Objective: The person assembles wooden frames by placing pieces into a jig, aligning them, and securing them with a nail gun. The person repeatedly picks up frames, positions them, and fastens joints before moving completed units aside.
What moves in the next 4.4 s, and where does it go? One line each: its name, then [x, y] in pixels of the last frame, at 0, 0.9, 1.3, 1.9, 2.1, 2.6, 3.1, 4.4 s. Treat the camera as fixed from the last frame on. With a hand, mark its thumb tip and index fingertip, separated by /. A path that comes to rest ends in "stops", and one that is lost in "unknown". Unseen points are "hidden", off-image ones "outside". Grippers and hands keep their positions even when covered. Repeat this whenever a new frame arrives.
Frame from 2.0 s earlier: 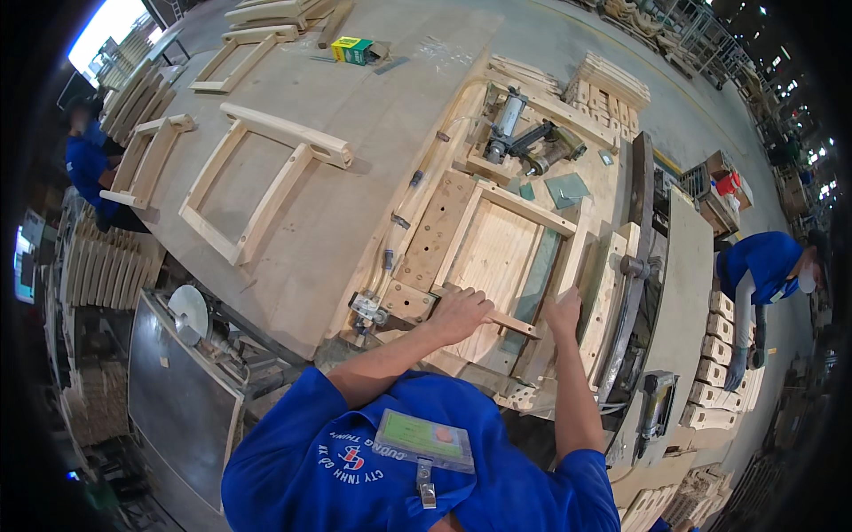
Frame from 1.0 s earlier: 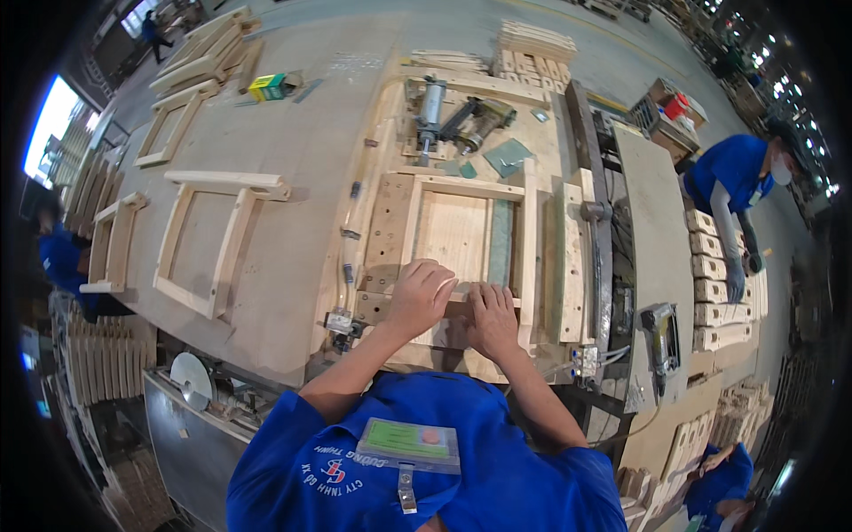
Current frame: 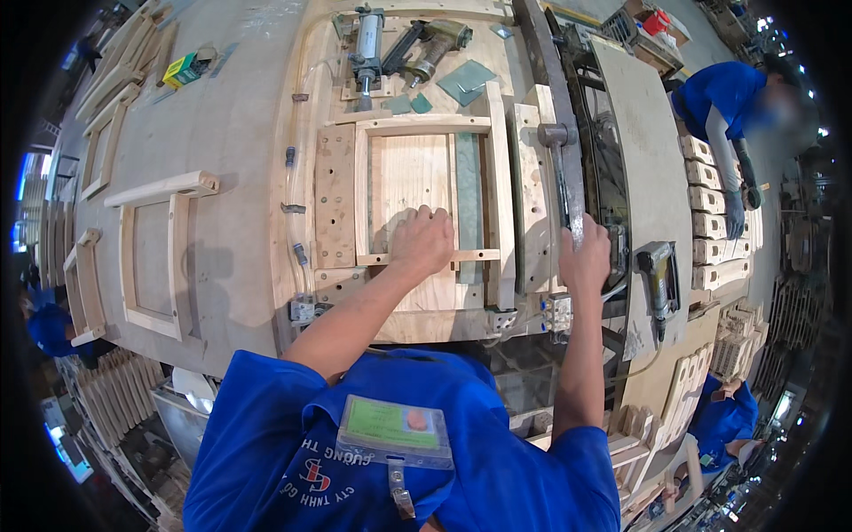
metal mallet: [560, 180] [522, 290] [509, 300] [510, 129] [552, 82] [548, 132] [526, 164] [526, 164]
grey and yellow nail gun: [659, 278] [659, 278] [659, 278] [659, 278] [659, 278] [659, 278] [659, 278] [546, 290]
left hand: [447, 222]/[438, 222] [455, 221]/[447, 222] [458, 223]/[451, 221] [455, 223]/[444, 220] [454, 222]/[442, 221] [452, 225]/[441, 222] [447, 228]/[437, 225] [520, 304]/[510, 310]
right hand: [569, 233]/[586, 216] [523, 325]/[511, 345] [513, 327]/[510, 344] [517, 150]/[505, 179] [550, 125]/[534, 153] [546, 167]/[552, 175] [576, 222]/[587, 208] [515, 280]/[521, 279]

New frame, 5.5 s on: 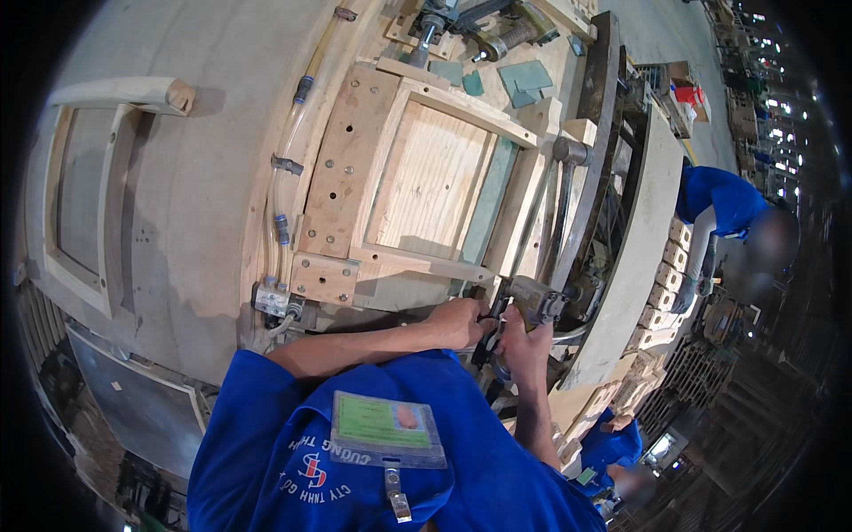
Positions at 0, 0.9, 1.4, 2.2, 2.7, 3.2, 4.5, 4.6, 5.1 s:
grey and yellow nail gun: [522, 314] [563, 180] [528, 134] [466, 99] [424, 229] [417, 231] [608, 340] stops
left hand: [496, 324]/[483, 319] [531, 205]/[530, 191] [508, 167]/[503, 163] [471, 125]/[468, 130] [440, 252]/[451, 252] [436, 253]/[451, 254] [433, 271]/[431, 249] stops
right hand: [513, 305]/[513, 301] [556, 162]/[555, 170] [509, 133]/[515, 129] [442, 112]/[456, 95] [406, 261]/[405, 226] [400, 265]/[398, 233] [563, 339]/[581, 326] [545, 342]/[560, 328] [524, 335]/[532, 321]

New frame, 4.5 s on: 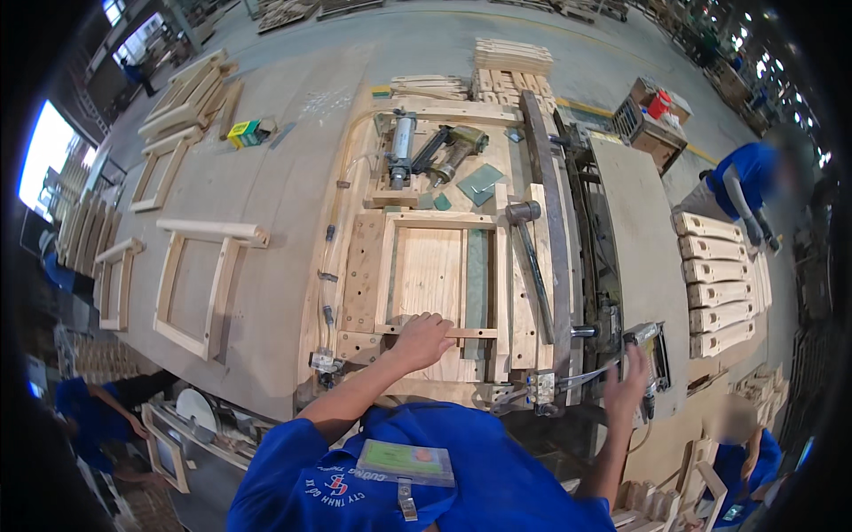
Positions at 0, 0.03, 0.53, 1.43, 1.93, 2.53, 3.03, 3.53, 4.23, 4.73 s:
wooden frame: [443, 277] [440, 276] [445, 276] [487, 235] [303, 251] [182, 286] [201, 288] [191, 298] [184, 307] [183, 308]
left hand: [451, 343]/[447, 327] [449, 344]/[445, 328] [453, 342]/[445, 328] [420, 311]/[406, 275] [255, 282]/[235, 244] [161, 337]/[166, 335] [174, 319]/[181, 326] [173, 327]/[183, 334] [167, 341]/[175, 347] [168, 344]/[175, 347]
right hand: [597, 375]/[610, 354] [575, 381]/[585, 363] [539, 374]/[546, 361] [537, 261]/[555, 225] [362, 208]/[310, 166] [473, 265]/[461, 235] [522, 293]/[522, 273] [463, 342]/[465, 323] [431, 317]/[429, 302] [414, 319]/[411, 302]

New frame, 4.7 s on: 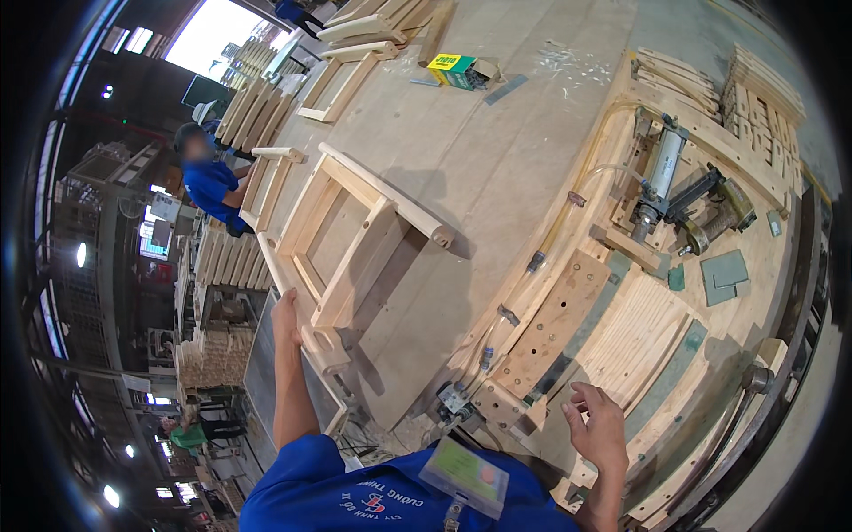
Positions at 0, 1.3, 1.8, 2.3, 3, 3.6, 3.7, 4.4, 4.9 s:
wooden frame: [324, 253] [311, 257] [351, 233] [335, 256] stops
wooden frame: [359, 233] [460, 274] [499, 459] outside [632, 432] [641, 396] [640, 389] [621, 389] [620, 392]
left hand: [292, 286]/[302, 286] [282, 314]/[288, 310] [318, 270]/[314, 274] outside/[570, 524] [604, 393]/[589, 388] [588, 453]/[604, 431] [584, 436]/[593, 420] [572, 418]/[575, 406] [570, 410]/[575, 404]
right hand: [568, 409]/[577, 387] [703, 177]/[715, 158] unknown

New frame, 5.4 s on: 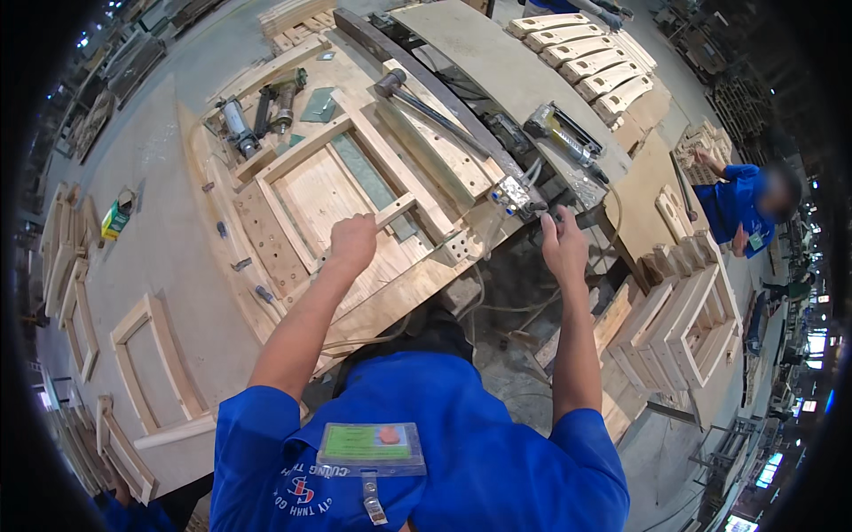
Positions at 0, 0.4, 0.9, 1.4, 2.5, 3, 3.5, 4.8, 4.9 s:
black nail gun: hidden hidden hidden hidden [549, 386] [535, 392] [480, 224] [458, 193] [455, 181]
left hand: [370, 229]/[369, 226] [372, 229]/[371, 226] [376, 228]/[373, 227] [374, 227]/[373, 225] [362, 225]/[359, 220] [397, 238]/[380, 220] [472, 250]/[463, 264] [460, 223]/[460, 236] [456, 213]/[452, 228]
right hand: [548, 217]/[559, 207] [548, 200]/[548, 197] [533, 190]/[535, 192] [515, 255]/[520, 240] [546, 403]/[553, 391] [523, 411]/[529, 409] [471, 223]/[467, 218] [456, 164]/[444, 185] [454, 154]/[440, 172]

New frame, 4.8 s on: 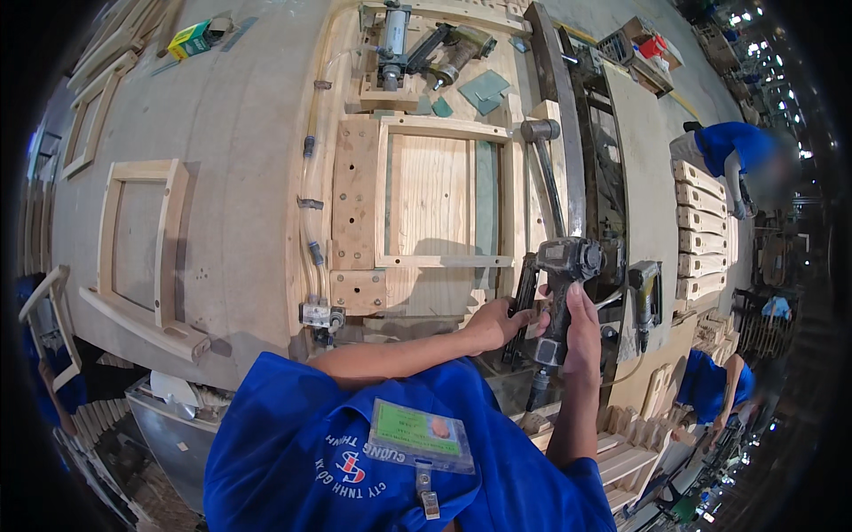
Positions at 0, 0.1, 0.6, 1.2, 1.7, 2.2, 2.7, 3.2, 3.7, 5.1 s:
black nail gun: [552, 293] [560, 284] [549, 168] [544, 163] [543, 158] [579, 268] [470, 440] [451, 463] [476, 435] hidden
left hand: [532, 312]/[518, 314] [536, 303]/[519, 304] [527, 188]/[510, 182] [523, 185]/[517, 179] [526, 182]/[519, 182] [545, 215]/[529, 222] [452, 255]/[449, 237] [464, 258]/[462, 242] [460, 252]/[463, 236] [456, 250]/[455, 225]
right hand: [577, 281]/[552, 284] [585, 275]/[560, 274] [569, 149]/[544, 154] [560, 144]/[540, 153] [557, 135]/[540, 147] [590, 275]/[583, 269] [452, 438]/[473, 435] [433, 461]/[455, 456] [453, 436]/[477, 432] [476, 446]/[478, 465]

